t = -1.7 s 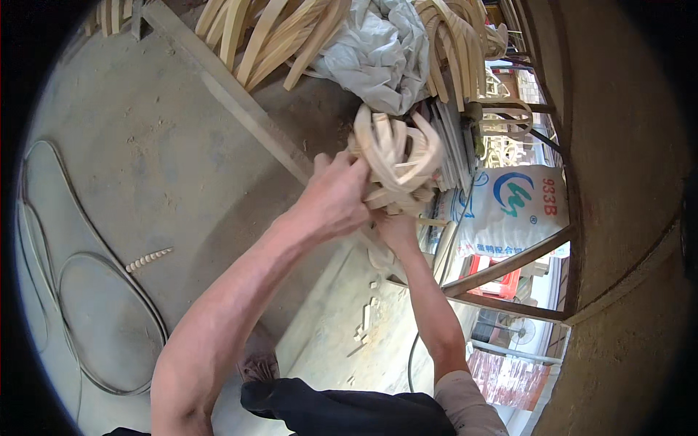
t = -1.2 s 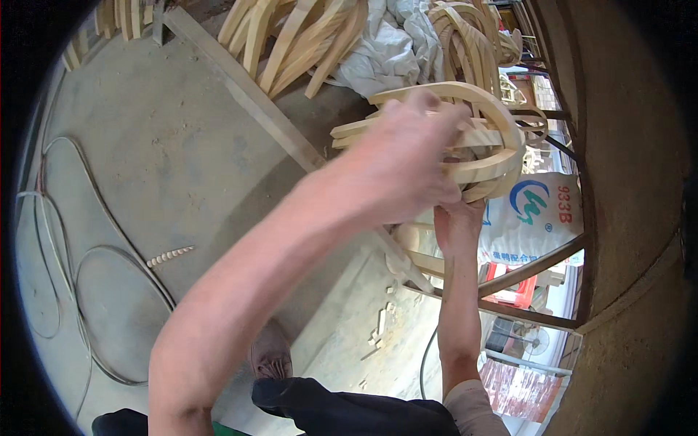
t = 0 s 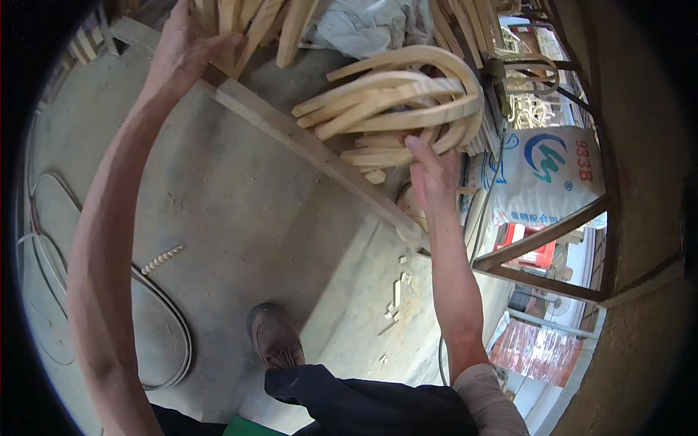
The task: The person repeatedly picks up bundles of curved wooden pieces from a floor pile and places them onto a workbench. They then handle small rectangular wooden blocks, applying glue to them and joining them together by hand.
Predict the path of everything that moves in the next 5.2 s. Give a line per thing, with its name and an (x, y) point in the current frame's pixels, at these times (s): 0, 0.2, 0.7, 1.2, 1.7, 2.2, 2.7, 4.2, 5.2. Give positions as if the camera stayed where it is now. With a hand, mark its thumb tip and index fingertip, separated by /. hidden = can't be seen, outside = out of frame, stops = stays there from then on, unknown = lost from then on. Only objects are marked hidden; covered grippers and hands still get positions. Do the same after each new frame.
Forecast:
bundle of curved wooden pieces: (406, 107) (398, 108) (396, 108) (396, 108) (396, 108) (402, 106) (403, 104) (364, 241) (357, 247)
bundle of curved wooden pieces: (256, 28) (259, 21) (257, 8) (261, 12) (292, 29) (308, 37) (281, 26) (223, 218) (243, 224)
left hand: (236, 30)/outside (241, 28)/outside (241, 17)/outside (226, 18)/outside (265, 16)/outside (293, 4)/outside unknown
right hand: (412, 141)/(424, 110) (413, 145)/(414, 124) (430, 188)/(429, 176) (438, 159)/(443, 141) (433, 149)/(449, 129) (412, 153)/(453, 136) (368, 104)/(384, 93) (281, 288)/(294, 259) (287, 304)/(289, 274)

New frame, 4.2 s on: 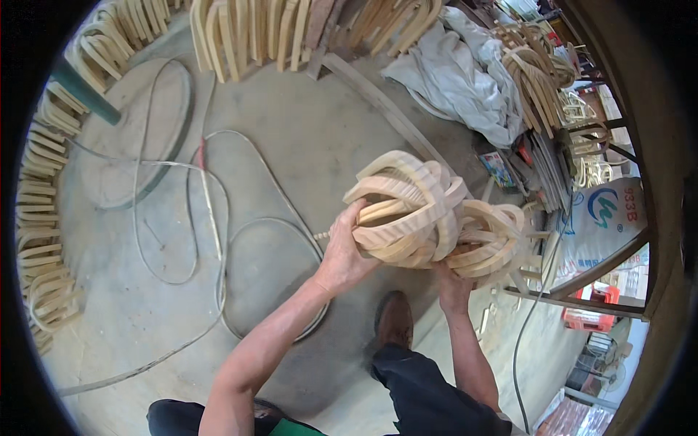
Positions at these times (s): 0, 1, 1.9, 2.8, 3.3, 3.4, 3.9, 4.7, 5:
bundle of curved wooden pieces: (489, 240) (481, 247) (476, 242) (474, 239) (468, 240) (467, 231) (475, 237) (471, 234) (495, 231)
bundle of curved wooden pieces: (406, 209) (400, 225) (395, 221) (397, 208) (397, 210) (398, 200) (408, 201) (402, 195) (415, 197)
bundle of curved wooden pieces: (227, 36) (227, 36) (227, 35) (321, 139) (304, 149) (304, 141) (316, 137) (303, 143) (288, 140)
left hand: (386, 250)/(357, 199) (219, 31)/(200, 8) (243, 44)/(196, 30) (357, 193)/(307, 137) (336, 253)/(322, 185) (341, 240)/(330, 172) (362, 225)/(357, 175) (357, 224)/(349, 187) (360, 234)/(355, 197)
right hand: (433, 263)/(444, 246) (430, 280)/(433, 262) (427, 274)/(429, 259) (418, 270)/(421, 262) (426, 260)/(428, 244) (421, 254)/(421, 242) (423, 252)/(423, 239) (415, 243)/(422, 232) (435, 251)/(438, 234)

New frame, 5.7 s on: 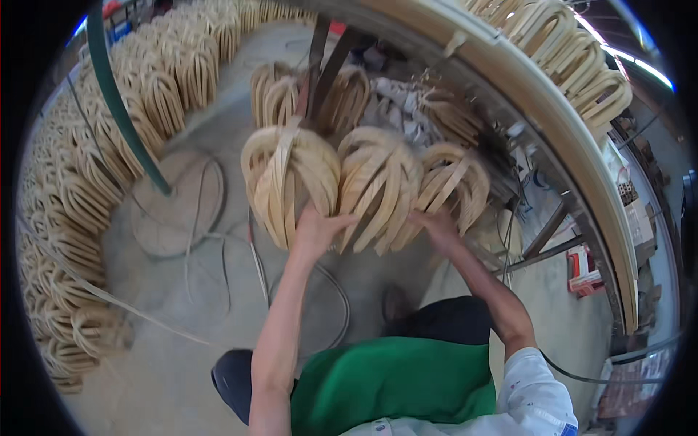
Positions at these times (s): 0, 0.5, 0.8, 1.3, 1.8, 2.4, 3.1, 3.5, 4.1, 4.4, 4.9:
bundle of curved wooden pieces: (452, 187) (495, 188) (482, 200) (472, 277) (555, 368) hidden hidden hidden hidden hidden (652, 146)
bundle of curved wooden pieces: (377, 187) (422, 189) (414, 206) (399, 299) outside hidden hidden hidden hidden hidden (646, 84)
bundle of curved wooden pieces: (290, 180) (315, 190) (321, 205) (276, 311) hidden hidden hidden hidden hidden hidden hidden
left hand: (354, 223)/(338, 201) (391, 217)/(357, 182) (395, 239)/(369, 216) (380, 370)/(345, 347) outside unknown
right hand: (410, 217)/(410, 210) (455, 218)/(457, 197) (449, 232)/(448, 220) (442, 332)/(440, 323) outside/(507, 430) unknown

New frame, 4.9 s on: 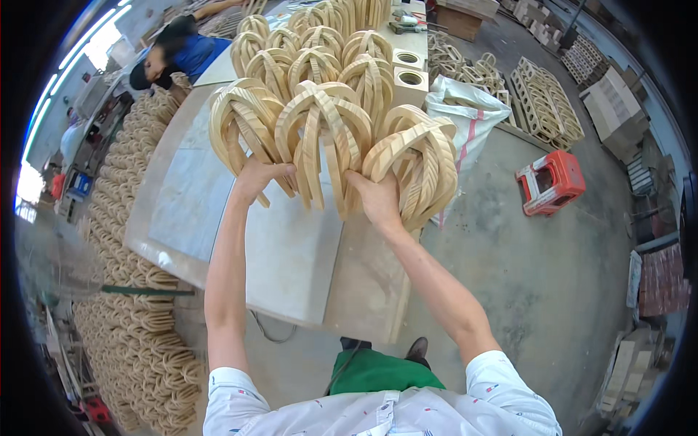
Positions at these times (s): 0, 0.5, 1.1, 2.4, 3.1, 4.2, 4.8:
bundle of curved wooden pieces: (412, 166) (378, 138) (374, 125) (366, 138) stops
bundle of curved wooden pieces: (323, 140) (305, 120) (300, 118) (301, 120) (301, 120) hidden hidden
bundle of curved wooden pieces: (249, 131) (254, 105) (250, 103) (246, 112) hidden hidden hidden
left hand: (293, 168)/(289, 153) (282, 142)/(285, 127) (273, 140)/(275, 130) (334, 229)/(308, 217) (424, 348)/(415, 351) (536, 256)/(526, 264) (540, 221)/(530, 225)
right hand: (349, 174)/(358, 164) (336, 152)/(342, 147) (336, 149)/(341, 141) (461, 354)/(460, 351) (509, 339)/(505, 339) (571, 203)/(563, 206) (566, 194)/(560, 191)

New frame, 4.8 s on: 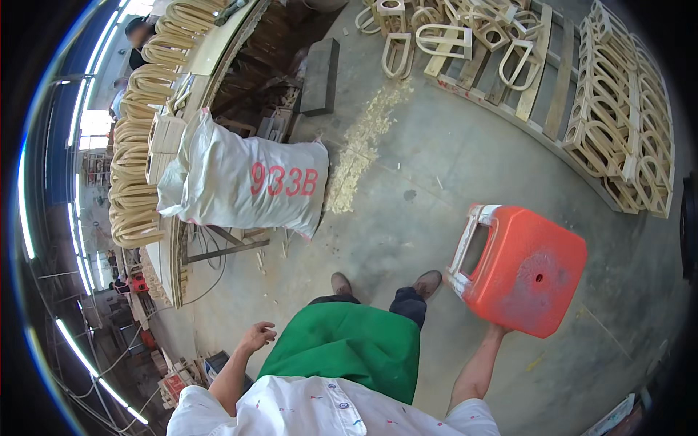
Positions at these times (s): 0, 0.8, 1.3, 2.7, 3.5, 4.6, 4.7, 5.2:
red plastic stool: (520, 269) (471, 178) (360, 128) (340, 116) (345, 121) (361, 119) (369, 117) (382, 114)
left hand: (274, 334)/(273, 326) (275, 270)/(277, 261) (279, 273)/(284, 269) (356, 320)/(357, 318) (324, 303)/(326, 303) (332, 304)/(334, 305) (326, 297)/(328, 300) (310, 307)/(311, 306)
right hand: (523, 311)/(519, 296) (527, 214)/(517, 208) (401, 109)/(392, 112) (389, 115)/(383, 121) (393, 113)/(382, 118) (415, 109)/(405, 118) (418, 110)/(409, 118) (415, 116)/(411, 124)

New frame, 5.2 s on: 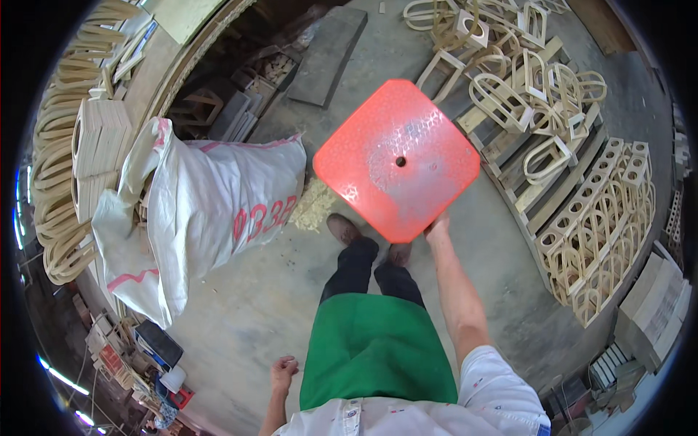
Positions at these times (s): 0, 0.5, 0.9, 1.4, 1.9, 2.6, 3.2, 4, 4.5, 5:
red plastic stool: (397, 160) (391, 161) (385, 159) (413, 129) hidden hidden hidden hidden hidden hidden
left hand: (295, 363)/(294, 359) (289, 339)/(290, 337) (250, 313)/(251, 311) (258, 297)/(258, 287) (237, 214)/(242, 210) (245, 139)/(245, 139) (278, 161)/(278, 159) (333, 185)/(332, 185) (311, 195)/(311, 194) (309, 170)/(309, 170)
right hand: (439, 196)/(429, 197) (430, 182)/(447, 165) (384, 192)/(396, 158) (363, 131)/(373, 132) (396, 92)/(414, 90) (419, 72)/(421, 81) (357, 38)/(362, 26) (383, 19)/(384, 18) (430, 99)/(434, 105) (424, 76)/(430, 82)

